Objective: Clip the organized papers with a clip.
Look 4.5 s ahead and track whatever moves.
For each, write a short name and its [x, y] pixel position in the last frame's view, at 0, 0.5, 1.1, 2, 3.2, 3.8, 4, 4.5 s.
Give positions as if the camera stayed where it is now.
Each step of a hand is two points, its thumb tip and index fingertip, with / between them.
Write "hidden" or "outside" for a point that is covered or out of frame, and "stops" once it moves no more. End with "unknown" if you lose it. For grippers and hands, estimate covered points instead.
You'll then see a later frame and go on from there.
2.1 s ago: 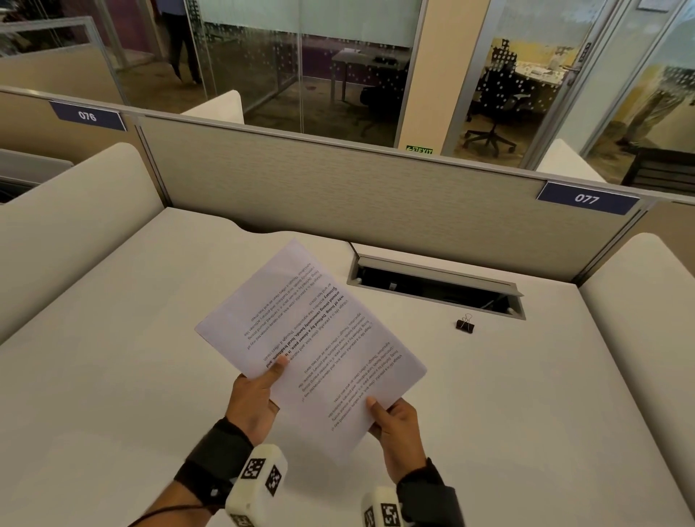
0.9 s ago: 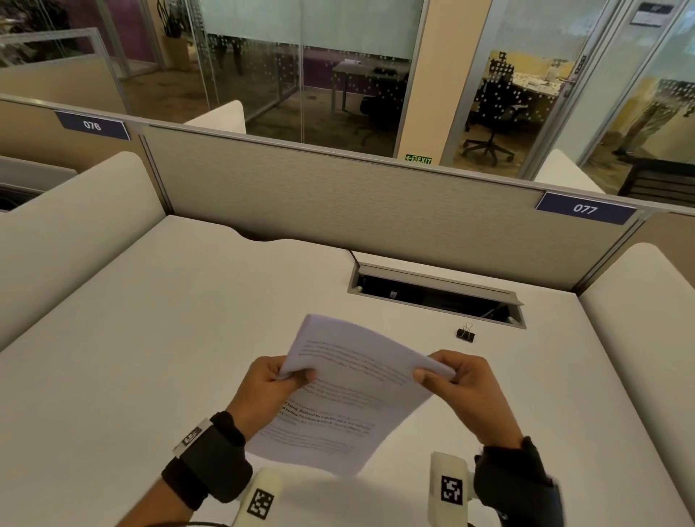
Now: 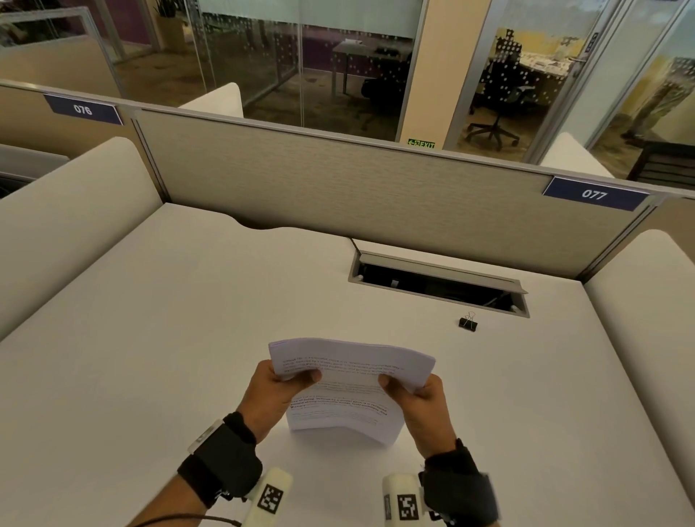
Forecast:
stack of printed papers: [347, 389] [349, 387] [363, 381] [350, 378] [321, 418] [327, 417] [329, 417] [333, 421]
black binder clip: [468, 324] [468, 324] [468, 324] [461, 320] [439, 430] [431, 420] [427, 420] [396, 411]
left hand: [318, 378]/[322, 352] [329, 375]/[326, 365] [340, 376]/[341, 365] [331, 373]/[330, 367] [300, 412]/[300, 401] [304, 412]/[304, 403] stops
right hand: [383, 378]/[377, 363] [380, 369]/[374, 362] [392, 346]/[389, 341] [445, 343]/[458, 325] [455, 419]/[452, 408] [442, 418]/[447, 426] [437, 419]/[440, 426] [412, 416]/[413, 414]

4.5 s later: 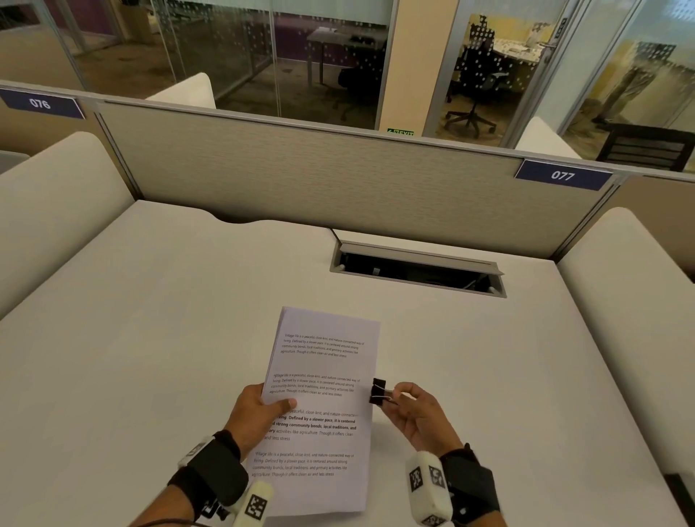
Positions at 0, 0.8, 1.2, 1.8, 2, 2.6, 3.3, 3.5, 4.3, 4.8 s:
black binder clip: [378, 392] [308, 397] [309, 394] [311, 390] [310, 388] [311, 387] [311, 393] [322, 379] [375, 310] [370, 323]
left hand: [294, 400]/[294, 393] [308, 402]/[307, 390] [303, 398]/[303, 389] [305, 394]/[303, 386] [305, 392]/[304, 384] [309, 391]/[308, 383] [310, 397]/[310, 389] [308, 394]/[310, 385] [313, 396]/[312, 391] [306, 391]/[304, 394]
right hand: [394, 396]/[396, 394] [317, 394]/[319, 385] [314, 399]/[318, 389] [323, 388]/[321, 398] [321, 386]/[321, 392] [317, 386]/[320, 386] [317, 386]/[324, 402] [334, 372]/[329, 394] [388, 312]/[394, 326] [381, 325]/[390, 327]

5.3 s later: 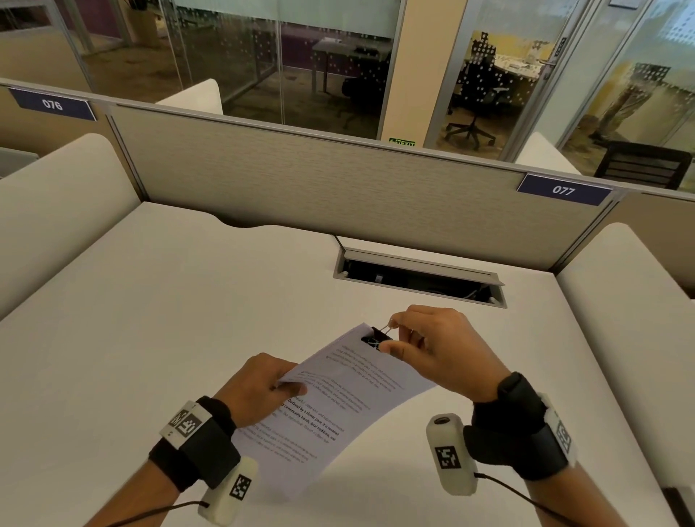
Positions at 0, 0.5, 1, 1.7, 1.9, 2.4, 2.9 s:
stack of printed papers: [326, 404] [320, 401] [264, 364] [201, 300] [187, 289] [193, 269] [198, 271]
black binder clip: [377, 338] [319, 294] [218, 269] [175, 233] [163, 226] [187, 222] [193, 224]
left hand: [305, 384]/[307, 400] [297, 384]/[299, 377] [238, 355]/[237, 349] [139, 355]/[151, 350] [120, 338]/[131, 332] [109, 336]/[112, 318] [118, 351]/[119, 332]
right hand: [389, 349]/[382, 321] [400, 322]/[416, 300] [321, 404]/[308, 402] [251, 338]/[243, 341] [232, 324]/[222, 326] [219, 301]/[212, 302] [221, 299]/[216, 300]

